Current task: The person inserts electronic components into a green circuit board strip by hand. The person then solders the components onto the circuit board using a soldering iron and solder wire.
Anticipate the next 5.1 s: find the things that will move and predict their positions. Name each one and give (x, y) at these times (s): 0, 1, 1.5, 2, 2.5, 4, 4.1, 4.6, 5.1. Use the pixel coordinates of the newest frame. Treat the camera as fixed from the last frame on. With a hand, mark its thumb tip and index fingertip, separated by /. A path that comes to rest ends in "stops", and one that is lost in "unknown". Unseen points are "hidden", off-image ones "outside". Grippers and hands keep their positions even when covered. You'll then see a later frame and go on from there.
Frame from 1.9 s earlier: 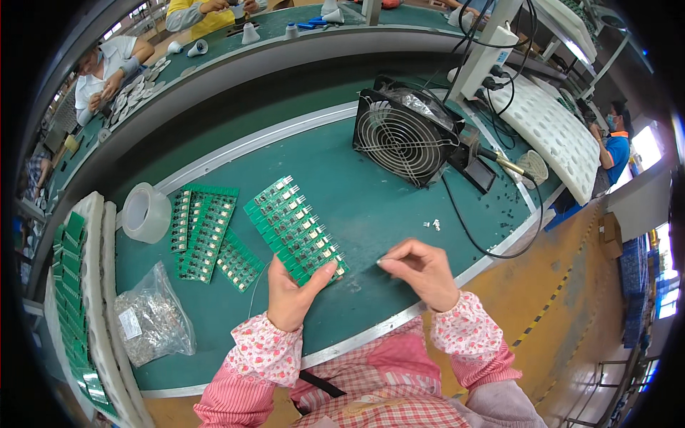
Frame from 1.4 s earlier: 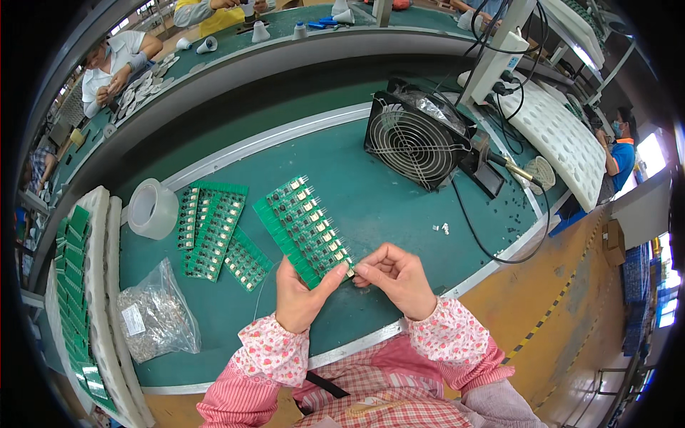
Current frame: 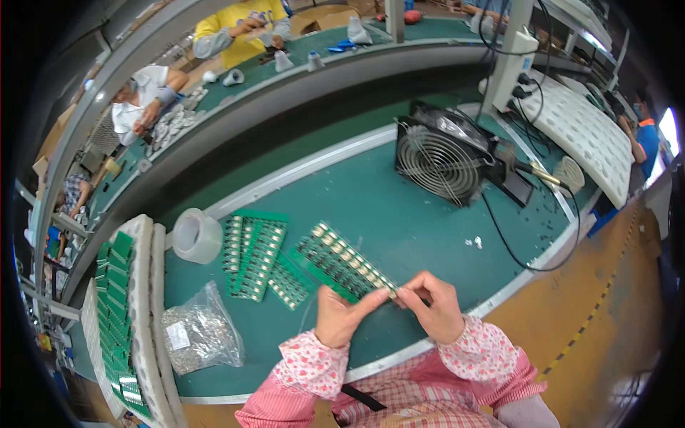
green circuit board strip: (342, 266) (398, 286) (395, 285) (397, 283) (399, 299) (404, 326) stops
soldering iron: (533, 170) (533, 170) (533, 170) (533, 170) (533, 170) (533, 170) (560, 208) (522, 322) (514, 318)
thin solder wire: (309, 303) (332, 281) (342, 271) (337, 274) (330, 292) (352, 369) (362, 364) (391, 356) (391, 356)
left hand: (384, 293)/(379, 283) (360, 290)/(353, 268) (357, 292)/(354, 281) (364, 289)/(356, 282) (364, 308)/(357, 302) (397, 354)/(385, 364) (408, 349)/(398, 358) (431, 344)/(427, 351) (431, 343)/(426, 351)
right hand: (400, 293)/(403, 293) (442, 295)/(444, 284) (443, 292)/(442, 280) (438, 290)/(442, 276) (444, 299)/(449, 286) (549, 166)/(538, 163) (554, 196)/(551, 193) (516, 316)/(518, 310) (506, 313)/(510, 310)

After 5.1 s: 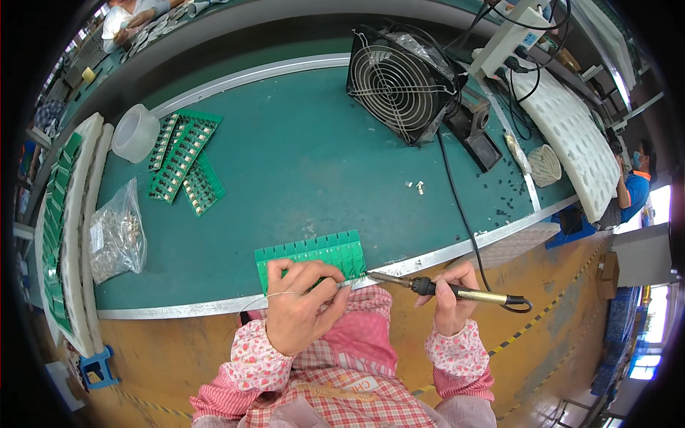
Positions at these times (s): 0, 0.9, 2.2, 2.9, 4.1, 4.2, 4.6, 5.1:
soldering iron: (445, 289) (436, 298) (439, 306) (417, 306) (404, 310) (402, 311) (398, 320) (386, 318)
thin solder wire: (289, 293) (291, 294) (288, 294) (286, 294) (281, 295) (281, 295) (271, 300) (271, 299)
left hand: (339, 290)/(330, 298) (343, 290)/(335, 297) (339, 290)/(332, 299) (339, 292)/(329, 296) (331, 293)/(323, 297) (333, 291)/(324, 296) (320, 294)/(309, 301) (318, 294)/(310, 301)
right hand: (438, 281)/(444, 279) (440, 281)/(446, 280) (445, 285)/(453, 283) (430, 287)/(439, 284) (421, 288)/(429, 287) (420, 290)/(429, 288) (419, 294)/(430, 292) (412, 292)/(420, 290)

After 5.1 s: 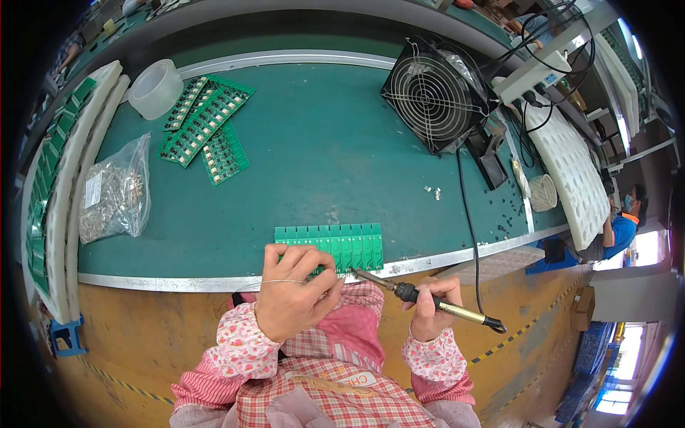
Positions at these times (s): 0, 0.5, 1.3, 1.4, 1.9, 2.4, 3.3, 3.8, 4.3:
soldering iron: (427, 300) (426, 304) (417, 302) (416, 305) (442, 294) (422, 297) (355, 313) (411, 314) (407, 309)
thin solder wire: (283, 281) (283, 283) (279, 281) (280, 283) hidden hidden hidden (242, 285) (254, 281)
left hand: (331, 281)/(325, 287) (332, 282)/(326, 286) (324, 282)/(321, 284) (324, 284)/(320, 286) (358, 275)/(369, 298) (402, 261)/(410, 261) (308, 317)/(293, 313) (292, 290)/(281, 297) (301, 293)/(291, 300)
right hand: (421, 289)/(427, 288) (418, 296)/(427, 294) (410, 292)/(420, 291) (408, 293)/(419, 291) (431, 295)/(435, 279) (409, 286)/(416, 281) (350, 314)/(345, 305) (398, 306)/(412, 293) (397, 301)/(407, 294)

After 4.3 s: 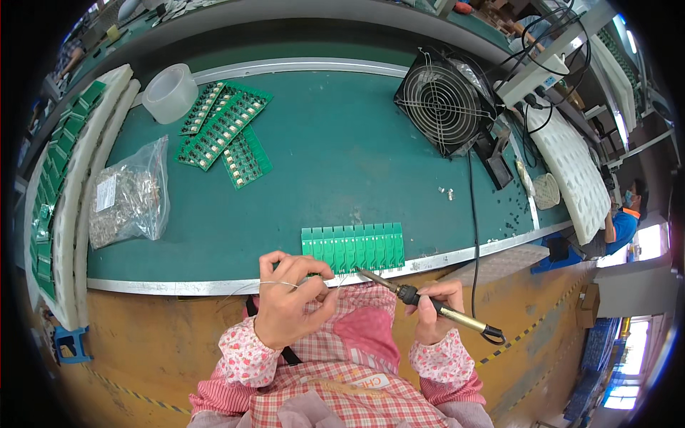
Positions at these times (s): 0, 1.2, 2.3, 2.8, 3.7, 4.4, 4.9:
soldering iron: (428, 304) (427, 301) (417, 304) (418, 305) (410, 307) stops
thin solder wire: (279, 282) (283, 283) (279, 285) (279, 284) (269, 282) (272, 279) (263, 279)
left hand: (326, 292)/(318, 299) (331, 291)/(320, 298) (325, 293)/(316, 298) (325, 294)/(315, 297) (315, 290)/(304, 295) (318, 287)/(309, 291) (308, 289)/(297, 294)
right hand: (418, 296)/(427, 290) (420, 295)/(428, 289) (412, 299)/(420, 291) (411, 298)/(422, 293) (407, 297)/(416, 290) stops

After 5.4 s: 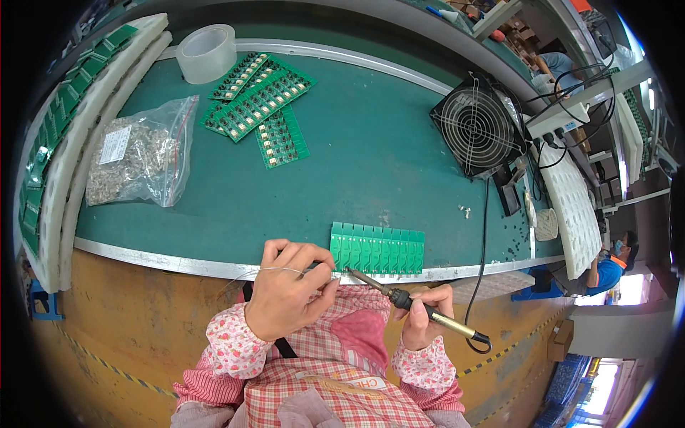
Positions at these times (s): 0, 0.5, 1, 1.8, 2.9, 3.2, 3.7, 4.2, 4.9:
green circuit board strip: (377, 249) (377, 249) (377, 249) (377, 249) (377, 249) (377, 249) (374, 230) (392, 185) (393, 195)
soldering iron: (420, 308) (422, 311) (413, 307) (427, 310) (535, 192) stops
thin solder wire: (283, 269) (277, 263) (275, 264) (274, 261) (319, 287) (334, 303) (303, 206) (349, 128) hidden
left hand: (329, 283)/(321, 286) (324, 276)/(318, 276) (319, 278)/(313, 281) (318, 275)/(314, 274) (357, 289)/(369, 287) (370, 313)/(376, 312) (323, 228)/(332, 213) (352, 162)/(349, 164) (343, 178)/(357, 167)
right hand: (415, 300)/(420, 296) (416, 303)/(424, 298) (407, 299)/(414, 294) (419, 302)/(427, 296) (507, 223)/(504, 208) (404, 321)/(409, 308) (422, 245)/(419, 234) (437, 216)/(429, 213) (428, 221)/(435, 206)

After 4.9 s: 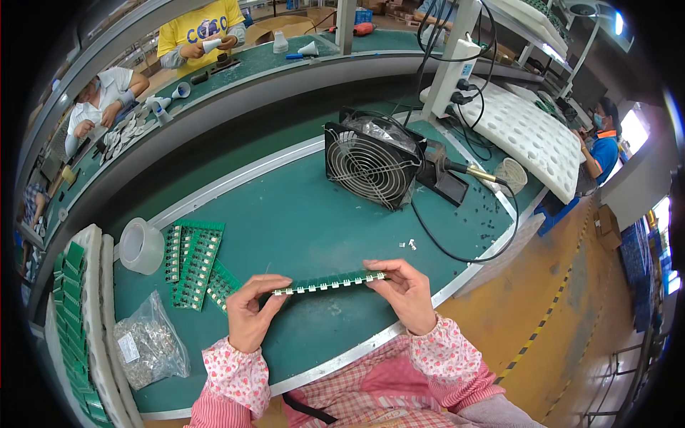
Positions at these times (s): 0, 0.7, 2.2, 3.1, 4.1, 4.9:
green circuit board strip: (329, 284) (335, 282) (306, 296) (316, 288) (323, 310) (324, 310)
soldering iron: (468, 170) (468, 170) (468, 170) (468, 170) (501, 218) (395, 279)
thin solder wire: hidden hidden (262, 357) (269, 286) (285, 326) (241, 283)
left hand: (283, 296)/(285, 283) (288, 296)/(292, 281) (293, 341)/(301, 330) (323, 300)/(305, 271) (347, 331)/(313, 286) (279, 285)/(272, 293)
right hand: (373, 284)/(372, 266) (376, 283)/(374, 267) (384, 296)/(386, 289) (471, 177)/(464, 169) (502, 208)/(499, 205) (393, 281)/(397, 268)

